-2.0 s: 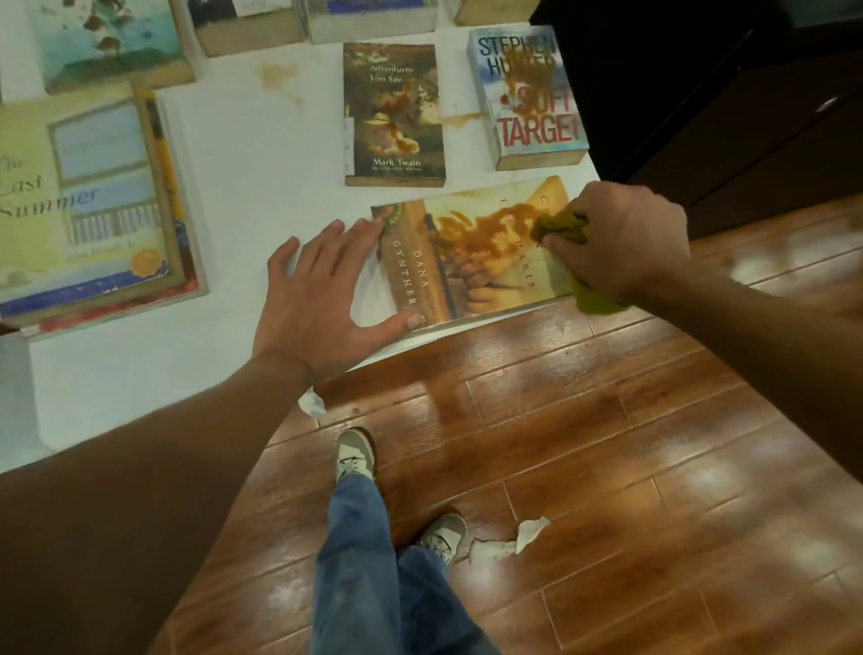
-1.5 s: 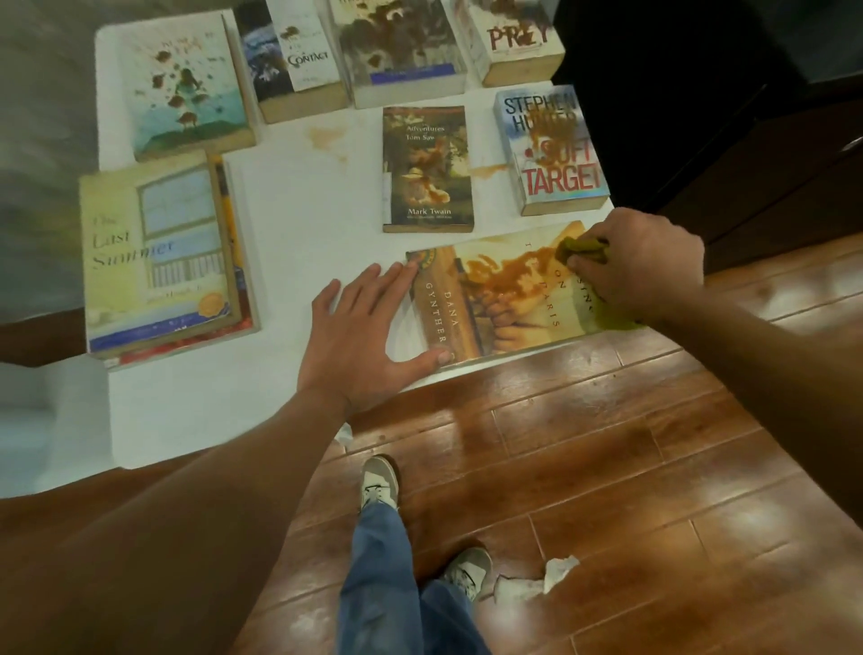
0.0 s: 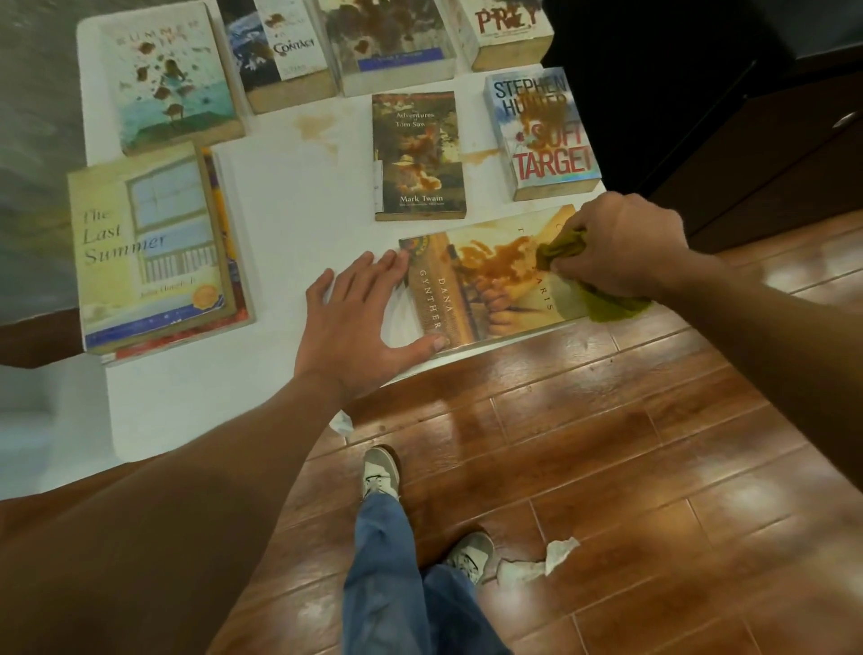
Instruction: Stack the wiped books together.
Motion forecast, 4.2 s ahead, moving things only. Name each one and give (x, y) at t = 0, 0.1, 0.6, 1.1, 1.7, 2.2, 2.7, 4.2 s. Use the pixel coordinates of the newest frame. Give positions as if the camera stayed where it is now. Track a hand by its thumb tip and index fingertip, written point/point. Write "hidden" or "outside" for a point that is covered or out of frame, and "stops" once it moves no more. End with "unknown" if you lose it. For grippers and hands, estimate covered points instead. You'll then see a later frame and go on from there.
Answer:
olive green cloth: (587, 273) (579, 277) (576, 282) (577, 294) (572, 283) (569, 271) (571, 261) (564, 262)
right hand: (545, 254)/(566, 241) (549, 254)/(573, 248) (552, 256)/(572, 248) (545, 259)/(563, 239) (549, 245)/(576, 235) (536, 241)/(558, 216) (529, 232)/(556, 208) (530, 232)/(559, 208)

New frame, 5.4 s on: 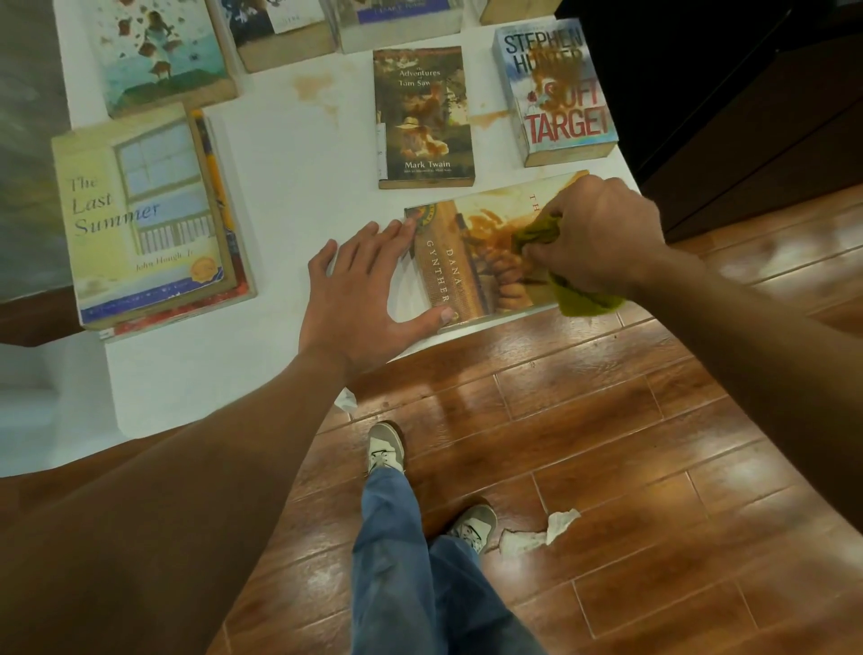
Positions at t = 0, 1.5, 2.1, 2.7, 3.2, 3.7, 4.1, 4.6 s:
olive green cloth: (561, 267) (533, 250) (516, 256) (492, 258) (494, 261) (536, 244) (494, 253) (437, 232)
right hand: (518, 237)/(545, 224) (494, 210)/(515, 201) (472, 224)/(485, 210) (448, 217)/(464, 203) (448, 239)/(464, 231) (504, 209)/(529, 195) (471, 225)/(480, 216) (436, 201)/(447, 189)

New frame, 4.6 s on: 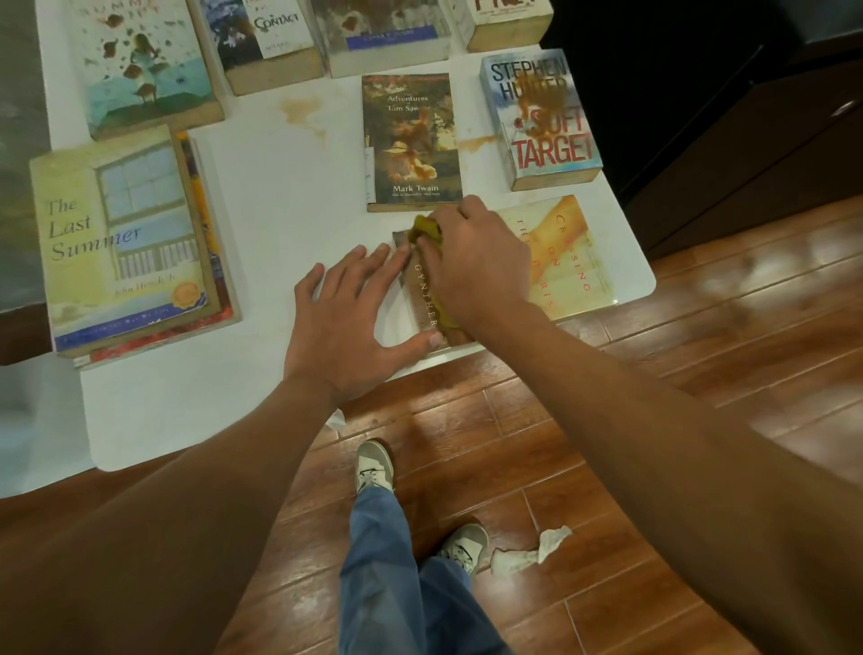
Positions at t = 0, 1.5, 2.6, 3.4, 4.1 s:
olive green cloth: (427, 257) (569, 235) (459, 266) (412, 242) (446, 226)
left hand: (437, 324)/(400, 244) (418, 301)/(388, 238) (382, 278)/(386, 252) (380, 277)/(366, 232) (347, 271)/(335, 228)
right hand: (426, 227)/(437, 214) (572, 212)/(593, 206) (465, 243)/(472, 221) (412, 257)/(428, 233) (451, 176)/(455, 165)

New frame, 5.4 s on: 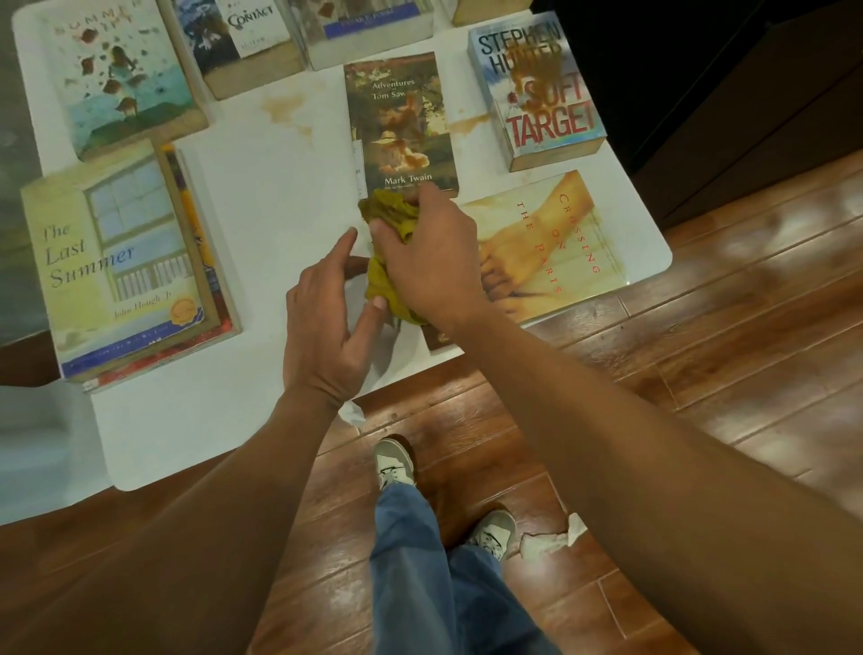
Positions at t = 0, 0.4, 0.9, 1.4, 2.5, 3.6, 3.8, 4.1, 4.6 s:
olive green cloth: (388, 254) (523, 252) (585, 292) (572, 313) (595, 287) (324, 121) (290, 134) (286, 154) (272, 143)
yellow and brown Dana Gynther paperback, Crossing on the Paris: (510, 259) (510, 259) (510, 259) (515, 254) (532, 244) (89, 183) (63, 211) (88, 227) (83, 211)
left hand: (380, 289)/(351, 236) (386, 301)/(362, 252) (402, 280)/(388, 246) (452, 270)/(427, 202) (491, 215)/(467, 242) outside/(52, 233) outside/(37, 263) (8, 242)/(58, 281) (16, 229)/(49, 270)
right hand: (375, 214)/(399, 198) (543, 195)/(530, 194) (617, 233)/(597, 226) (606, 258)/(579, 264) (564, 229)/(553, 244) (299, 34)/(322, 40) (270, 50)/(296, 47) (258, 78)/(297, 91) (246, 71)/(287, 81)

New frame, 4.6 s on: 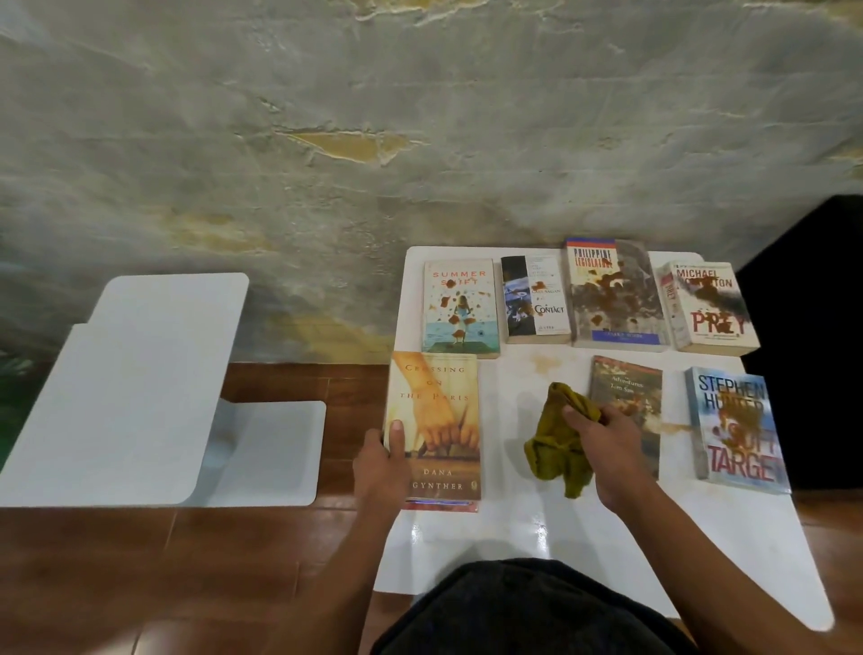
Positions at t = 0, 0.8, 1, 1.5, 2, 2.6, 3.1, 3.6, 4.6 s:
olive green cloth: (560, 438) (568, 437) (573, 436) (564, 433) (565, 434) (562, 447) (572, 469) (652, 479) (680, 482)
left hand: (397, 423)/(392, 442) (398, 434)/(384, 441) (394, 432)/(380, 440) (389, 428)/(376, 444) (391, 430)/(378, 446) (399, 412)/(376, 418) (398, 413)/(372, 424) (473, 415)/(440, 401) (607, 462)/(592, 427)
right hand: (566, 402)/(577, 399) (574, 398)/(582, 396) (578, 399)/(585, 396) (571, 396)/(577, 395) (574, 399)/(583, 396) (573, 412)/(579, 410) (603, 437)/(596, 424) (664, 437)/(642, 432) (654, 448)/(661, 451)

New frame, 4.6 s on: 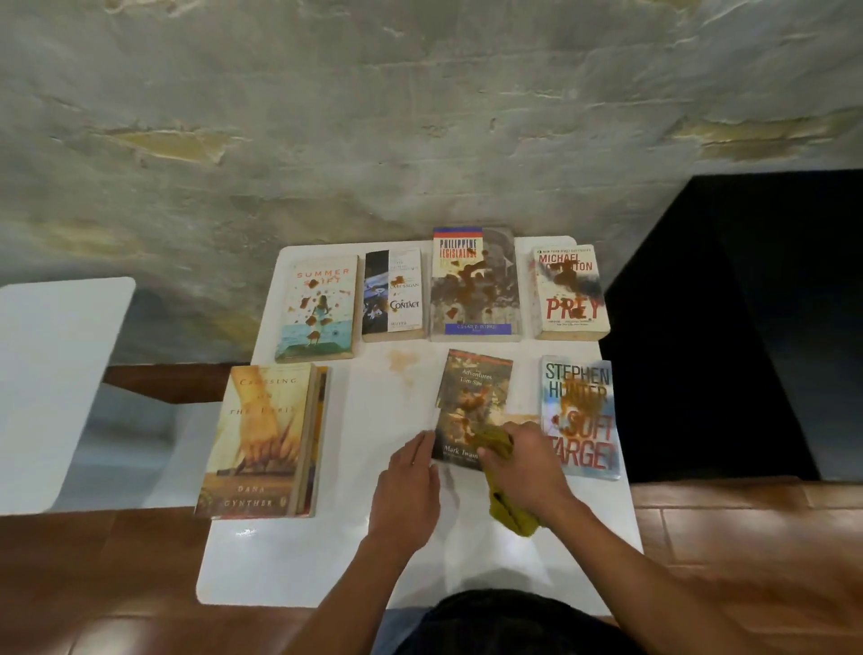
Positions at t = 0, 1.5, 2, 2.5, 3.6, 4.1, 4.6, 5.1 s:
olive green cloth: (502, 479) (476, 442) (484, 415) (497, 414) (492, 413) (471, 417) (475, 385) (475, 374)
left hand: (433, 460)/(428, 425) (444, 471)/(432, 432) (447, 476)/(434, 431) (448, 468)/(435, 438) (448, 466)/(440, 436) (449, 473)/(437, 435) (443, 471)/(438, 433) (438, 474)/(440, 432)
right hand: (480, 445)/(490, 447) (469, 439)/(482, 436) (482, 413)/(501, 403) (492, 409)/(510, 403) (487, 408)/(506, 404) (464, 416)/(479, 409) (473, 387)/(490, 381) (476, 372)/(492, 365)

